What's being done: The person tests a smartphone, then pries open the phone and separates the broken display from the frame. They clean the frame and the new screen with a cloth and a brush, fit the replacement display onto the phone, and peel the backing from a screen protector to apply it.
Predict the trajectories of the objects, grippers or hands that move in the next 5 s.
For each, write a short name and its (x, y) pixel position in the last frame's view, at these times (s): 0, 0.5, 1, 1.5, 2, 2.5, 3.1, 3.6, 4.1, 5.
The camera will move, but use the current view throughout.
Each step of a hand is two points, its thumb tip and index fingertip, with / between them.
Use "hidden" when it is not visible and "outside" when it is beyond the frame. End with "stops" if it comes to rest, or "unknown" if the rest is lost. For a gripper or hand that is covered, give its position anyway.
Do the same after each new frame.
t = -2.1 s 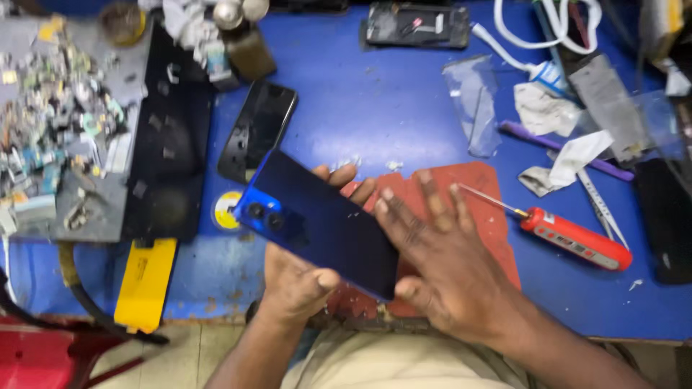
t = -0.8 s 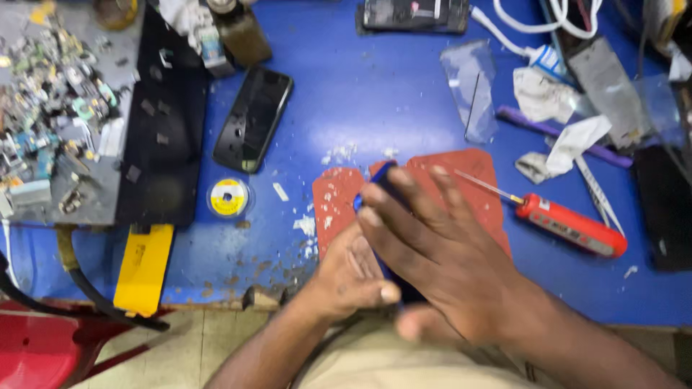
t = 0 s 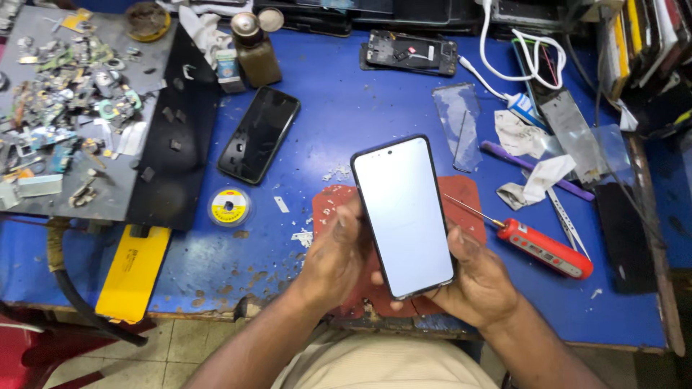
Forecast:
blue smartphone: (403, 217) (414, 206) (371, 224) (374, 238) (364, 232) (362, 227) (385, 238) (374, 236) (431, 253) (430, 308)
left hand: (339, 212)/(392, 190) (401, 277)/(394, 179) (341, 262)/(396, 202) (319, 230)/(398, 207) (309, 218)/(389, 200) (309, 213)/(382, 193) (260, 156)/(275, 154) (341, 260)/(391, 218) (407, 299)/(425, 203) (418, 331)/(413, 252)
right hand: (466, 233)/(405, 222) (410, 274)/(408, 214) (388, 291)/(418, 222) (419, 258)/(396, 235) (417, 286)/(399, 264) (412, 267)/(415, 228) (410, 284)/(398, 240) (412, 276)/(386, 235) (392, 292)/(389, 261) (409, 303)/(410, 237)

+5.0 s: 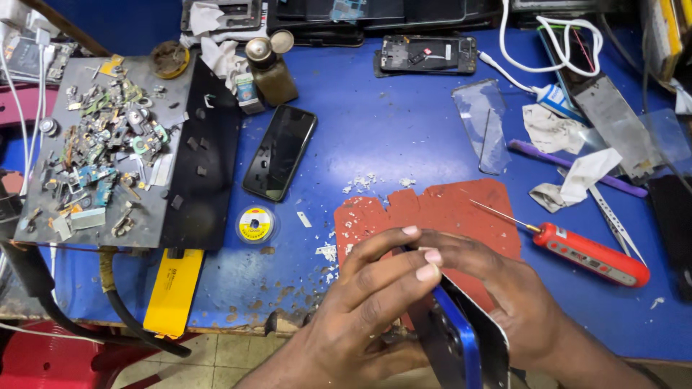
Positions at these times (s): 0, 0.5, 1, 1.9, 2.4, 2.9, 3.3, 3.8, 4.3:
blue smartphone: (456, 330) (447, 330) (395, 326) (381, 313) (365, 306) (358, 291) (334, 288) (366, 293) (373, 343)
left hand: (445, 354)/(430, 275) (440, 350)/(415, 274) (455, 341)/(363, 279) (430, 327)/(337, 283) (417, 328)/(339, 251) (420, 330)/(323, 258) (392, 329)/(322, 246) (363, 344)/(347, 241) (388, 339)/(391, 303)
right hand: (437, 322)/(433, 252) (433, 329)/(425, 252) (432, 329)/(381, 257) (418, 314)/(357, 261) (417, 315)/(352, 259) (420, 309)/(356, 252) (411, 318)/(408, 259) (440, 363)/(408, 271) (464, 331)/(393, 333)

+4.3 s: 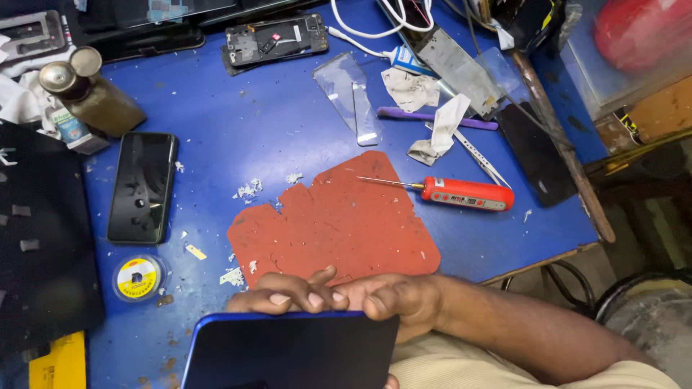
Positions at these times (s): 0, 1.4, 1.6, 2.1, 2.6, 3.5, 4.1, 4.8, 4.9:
blue smartphone: (290, 354) (279, 259) (273, 260) (250, 263) (245, 269) (256, 276) (242, 282) (246, 282) (245, 276)
metal tweezers: (477, 155) (287, 67) (93, 17) (73, 81) (82, 94) (190, 72) (356, 247) (354, 176) (262, 131)
left hand: (301, 345)/(294, 307) (316, 283)/(223, 230) (312, 283)/(217, 230) (297, 296)/(195, 239) (294, 304)/(208, 249) (297, 305)/(215, 260) (297, 304)/(204, 268) (293, 297)/(206, 265) (297, 305)/(205, 263)
right hand: (375, 305)/(317, 331) (304, 35)/(306, 30) (105, 11)/outside (84, 82)/(63, 73) (109, 97)/(88, 92) (222, 56)/(223, 50) (398, 282)/(378, 268) (383, 174)/(379, 162) (298, 136)/(295, 119)

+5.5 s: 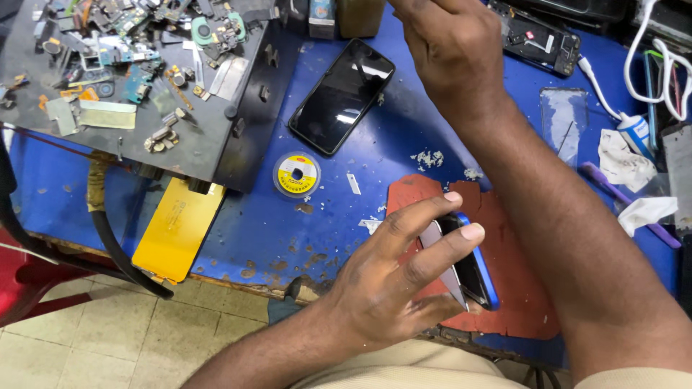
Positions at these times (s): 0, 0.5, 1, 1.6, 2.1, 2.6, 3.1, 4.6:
blue smartphone: (467, 265) (467, 268) (468, 277) (461, 285) (452, 284) stops
metal tweezers: (607, 115) (632, 89) (556, 388) (467, 351) (452, 321) (447, 316) stops
left hand: (474, 314)/(466, 240) (469, 314)/(468, 243) (478, 322)/(479, 264) (467, 321)/(474, 285) (460, 315)/(449, 287) (460, 316)/(448, 292) stops
right hand: (411, 16)/(393, 2) (596, 111)/(619, 111) outside/(579, 388) (440, 330)/(471, 330) (437, 331)/(470, 335) (433, 327)/(464, 329) stops

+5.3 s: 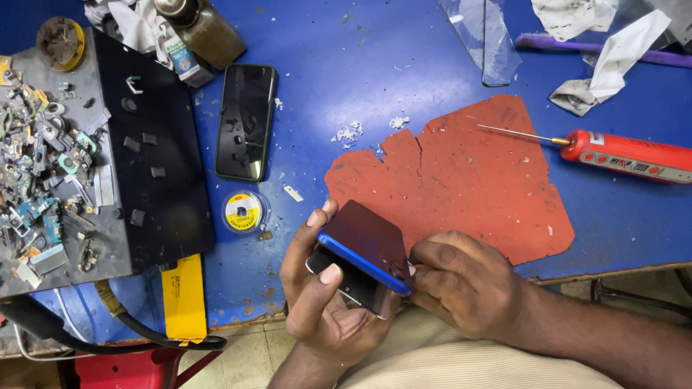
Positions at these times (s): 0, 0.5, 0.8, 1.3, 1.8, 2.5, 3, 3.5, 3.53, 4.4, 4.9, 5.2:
metal tweezers: (412, 266) (416, 268) (414, 265) (413, 263) (414, 263) (413, 264) (412, 264) (417, 266) (418, 266) (427, 269) (423, 266) (421, 265)
right hand: (402, 289)/(421, 274) (411, 288)/(426, 275) (411, 285)/(428, 275) (405, 287)/(425, 274) (414, 284)/(422, 271) (406, 290)/(427, 275) (399, 286)/(423, 271) (400, 284)/(422, 271) (401, 283)/(422, 270) (434, 278)/(444, 274) (425, 280)/(437, 272) (422, 287)/(439, 276)

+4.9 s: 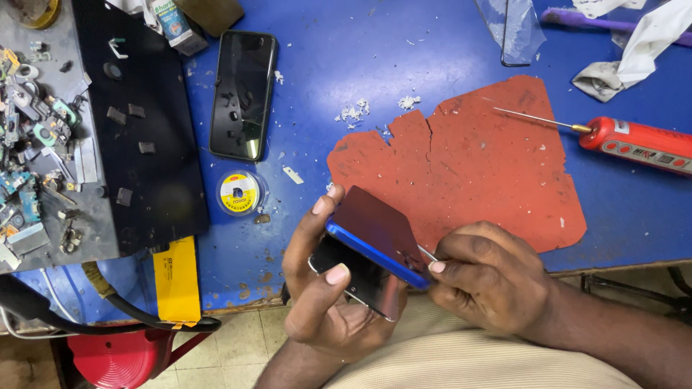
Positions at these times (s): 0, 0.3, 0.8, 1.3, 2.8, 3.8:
blue smartphone: (370, 246) (364, 244) (369, 246) (393, 253) (374, 193) (377, 257)
metal tweezers: (430, 256) (428, 256) (448, 274) (511, 232) (438, 143) (423, 216)
left hand: (410, 262)/(339, 267) (411, 258)/(331, 264) (411, 260)/(339, 268) (426, 266)/(372, 273) (390, 262)/(298, 174) (421, 274)/(355, 264)
right hand: (431, 270)/(446, 264) (428, 278)/(449, 268) (454, 295)/(471, 284) (474, 278)/(443, 176) (411, 252)/(374, 126) (448, 277)/(336, 204)

